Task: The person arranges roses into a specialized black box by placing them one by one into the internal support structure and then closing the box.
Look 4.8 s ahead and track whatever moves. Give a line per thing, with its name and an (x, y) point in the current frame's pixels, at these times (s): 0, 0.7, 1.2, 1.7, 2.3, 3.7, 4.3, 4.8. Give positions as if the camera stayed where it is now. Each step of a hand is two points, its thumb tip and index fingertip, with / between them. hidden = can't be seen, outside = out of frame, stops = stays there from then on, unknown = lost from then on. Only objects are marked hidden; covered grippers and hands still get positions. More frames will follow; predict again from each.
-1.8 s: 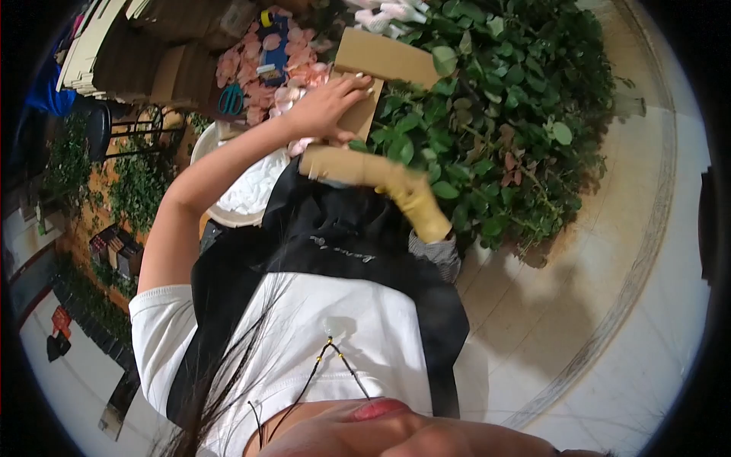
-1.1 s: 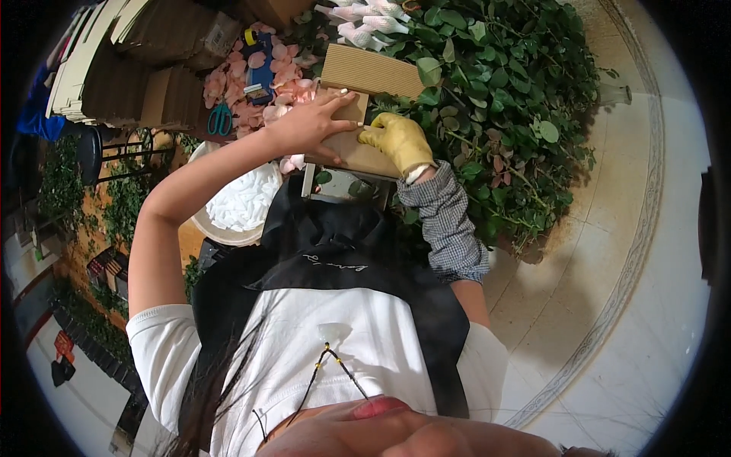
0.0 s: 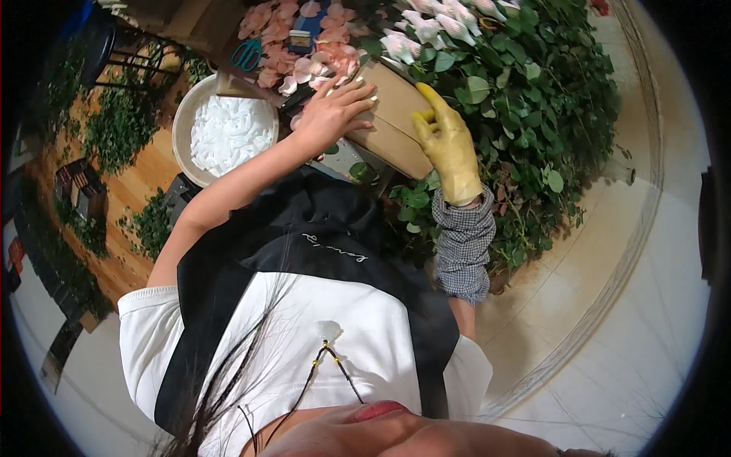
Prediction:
rose bouquet wrapped in brown cardboard: (394, 120) (390, 114) (389, 110) (393, 111) (388, 113) (390, 116) (406, 110) (401, 123)
black stapler: (297, 104) (318, 80) (319, 80) (332, 117) (342, 120) (340, 85) (339, 67) (423, 186)
left hand: (366, 123)/(372, 100) (303, 102)/(303, 64) (309, 114)/(304, 70) (297, 129)/(329, 101) (313, 136)/(320, 117) (335, 88)/(335, 102) (339, 106)/(338, 61) (384, 147)/(406, 130)
right hand: (413, 123)/(422, 95) (391, 134)/(386, 108) (389, 130)/(384, 108) (389, 128)/(384, 107) (394, 127)/(392, 110) (394, 132)/(390, 116) (365, 138)/(378, 114) (420, 210)/(431, 209)

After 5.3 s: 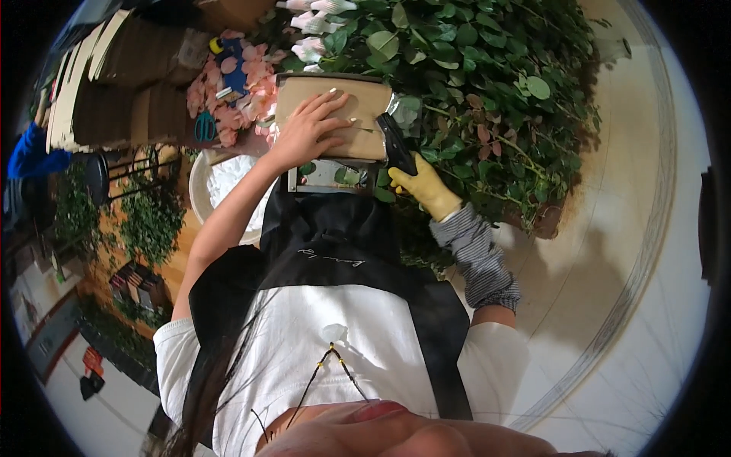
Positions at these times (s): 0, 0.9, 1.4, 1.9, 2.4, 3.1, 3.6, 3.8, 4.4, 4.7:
rose bouquet wrapped in brown cardboard: (340, 117) (335, 114) (335, 114) (335, 114) (335, 114) (335, 114) (350, 123) (329, 112) (324, 114) (332, 116)
black stapler: (396, 144) (260, 144) (245, 143) stops
left hand: (336, 139)/(345, 122) (270, 163)/(253, 135) (242, 161)/(236, 147) (229, 153)/(228, 146) (218, 115)/(227, 118) (319, 80)/(327, 82) (393, 97)/(413, 75) (375, 149)/(392, 105) (369, 136)/(385, 122) (279, 131)/(272, 130)
right hand: (387, 172)/(391, 158) (251, 135)/(255, 119) (240, 107)/(246, 112) (349, 148)/(371, 167) (225, 85)/(232, 84) (348, 162)/(345, 174) (386, 168)/(376, 176) (392, 167)/(384, 168) (367, 155)/(369, 153) (393, 188)/(391, 181)

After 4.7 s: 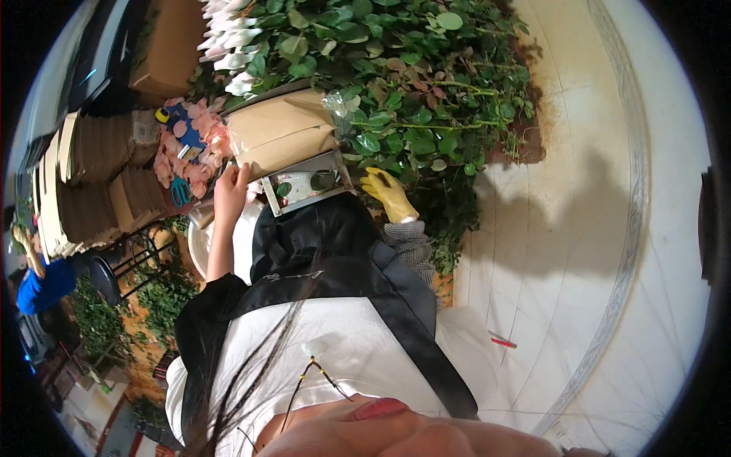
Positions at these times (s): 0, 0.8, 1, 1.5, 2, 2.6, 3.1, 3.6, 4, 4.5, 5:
rose bouquet wrapped in brown cardboard: (286, 131) (487, 142) (476, 133) (467, 142) (522, 200) (282, 171) (290, 297) (390, 318) (395, 318) (375, 316) (375, 316)
left hand: (244, 162)/(239, 165) (282, 152)/(299, 84) (312, 159)/(318, 91) (315, 159)/(319, 96) (353, 180)/(366, 142) (347, 287)/(256, 289) (342, 375)/(335, 356) (407, 346)/(414, 333) (409, 342)/(418, 333) (395, 291)/(398, 288) (334, 311)/(335, 308)
right hand: (370, 173)/(366, 169) (474, 171)/(476, 163) (478, 156)/(481, 153) (482, 218)/(484, 209) (469, 208)/(470, 195) (291, 215)/(288, 206) (303, 348)/(304, 338) (338, 339)/(335, 333) (321, 290)/(315, 287) (313, 275)/(309, 271) (316, 239)/(308, 228)

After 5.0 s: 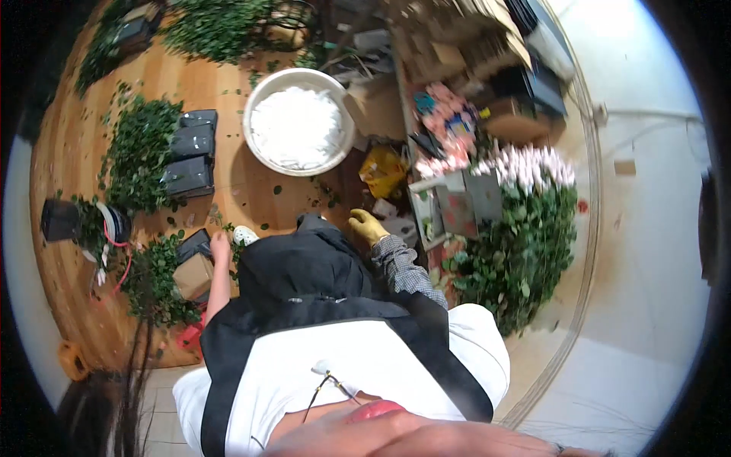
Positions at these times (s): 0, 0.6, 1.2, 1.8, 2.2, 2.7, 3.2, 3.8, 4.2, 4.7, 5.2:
handful of pink rose petals: hidden (459, 155) (459, 155) (426, 159) (429, 155) (432, 151) (509, 248) hidden hidden hidden hidden
handful of pink rose petals: hidden (432, 168) (432, 168) (432, 168) (432, 168) (432, 168) (432, 168) (423, 173) (433, 168) (464, 252) hidden
left hand: (222, 232)/(222, 233) (430, 132)/(417, 141) (445, 120)/(436, 110) (426, 158)/(424, 141) (426, 156)/(429, 147) (432, 134)/(438, 125) (431, 125)/(435, 120) (409, 175)/(442, 172) (422, 168)/(432, 169) (465, 253)/(466, 254) (531, 187)/(517, 187)
right hand: (347, 219)/(349, 209) (478, 207)/(491, 199) (467, 206)/(476, 203) (444, 150)/(453, 141) (428, 154)/(445, 149) (439, 152)/(444, 151) (518, 230)/(509, 234) (472, 263)/(481, 265) (459, 255)/(469, 254) (491, 306)/(498, 308) (496, 276)/(506, 273)

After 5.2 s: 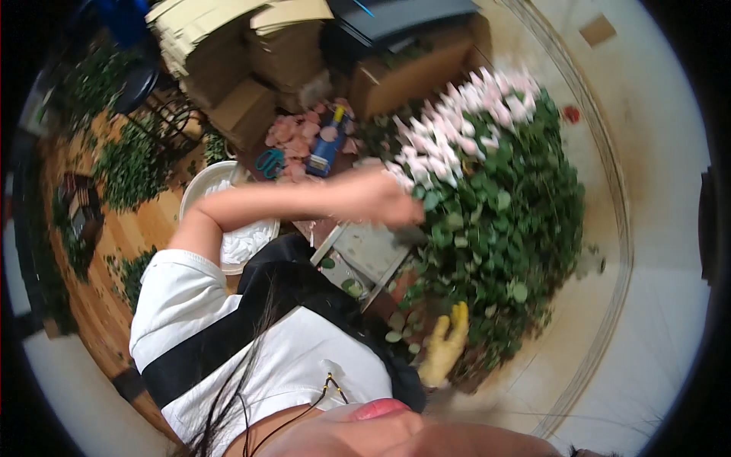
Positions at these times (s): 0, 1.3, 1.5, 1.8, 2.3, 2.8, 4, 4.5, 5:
black corrugated wrapping sheet: hidden (468, 16) (521, 79) (350, 162) (388, 253) (365, 247) (369, 252) (373, 238) (364, 248)
small brown cardboard strip: hidden hidden hidden hidden hidden hidden hidden (247, 102) (313, 203)
left hand: (410, 217)/(396, 222) (460, 116)/(494, 121) (394, 15)/(416, 22) (395, 26)/(409, 8) (354, 192)/(366, 180) (363, 252)/(379, 241) (346, 230)/(350, 225) (247, 116)/(229, 99) (312, 212)/(316, 181)
right hand: (445, 318)/(463, 304) (494, 20)/(508, 38) (563, 157)/(559, 122) (457, 307)/(438, 286) (453, 302)/(449, 277) (368, 255)/(374, 246) (371, 260)/(381, 223) (373, 264)/(383, 226) (377, 260)/(380, 226)

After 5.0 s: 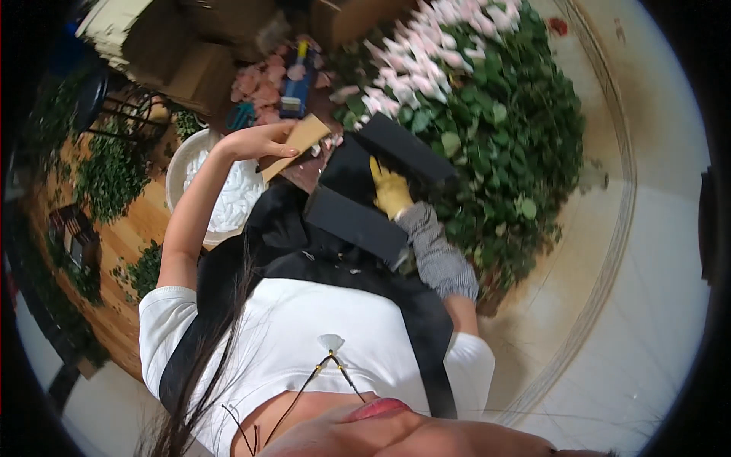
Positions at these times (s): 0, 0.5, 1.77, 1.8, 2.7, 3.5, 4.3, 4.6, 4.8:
black corrugated wrapping sheet: (360, 183) (367, 203) (413, 194) stops
small brown cardboard strip: (297, 145) (344, 168) (339, 159) (341, 160) (341, 155) (346, 159) (343, 159) (352, 156) (362, 176)
leafy rose with white net sleeve: hidden hidden hidden hidden (481, 102) (539, 83) (540, 98) (469, 216) (441, 215)
left hand: (298, 154)/(298, 121) (343, 159)/(332, 156) (340, 180)/(337, 170) (341, 181)/(338, 171) (339, 176)/(339, 168) (344, 180)/(344, 172) (345, 181)/(346, 174) (348, 179)/(356, 169) (376, 183)/(394, 168)
right hand: (376, 194)/(373, 158) (363, 180)/(367, 156) (525, 117)/(535, 105) (534, 113)/(542, 102) (522, 121)/(524, 115) (570, 112)/(576, 101) (582, 148)/(596, 134) (555, 229)/(556, 214) (499, 250)/(502, 239)

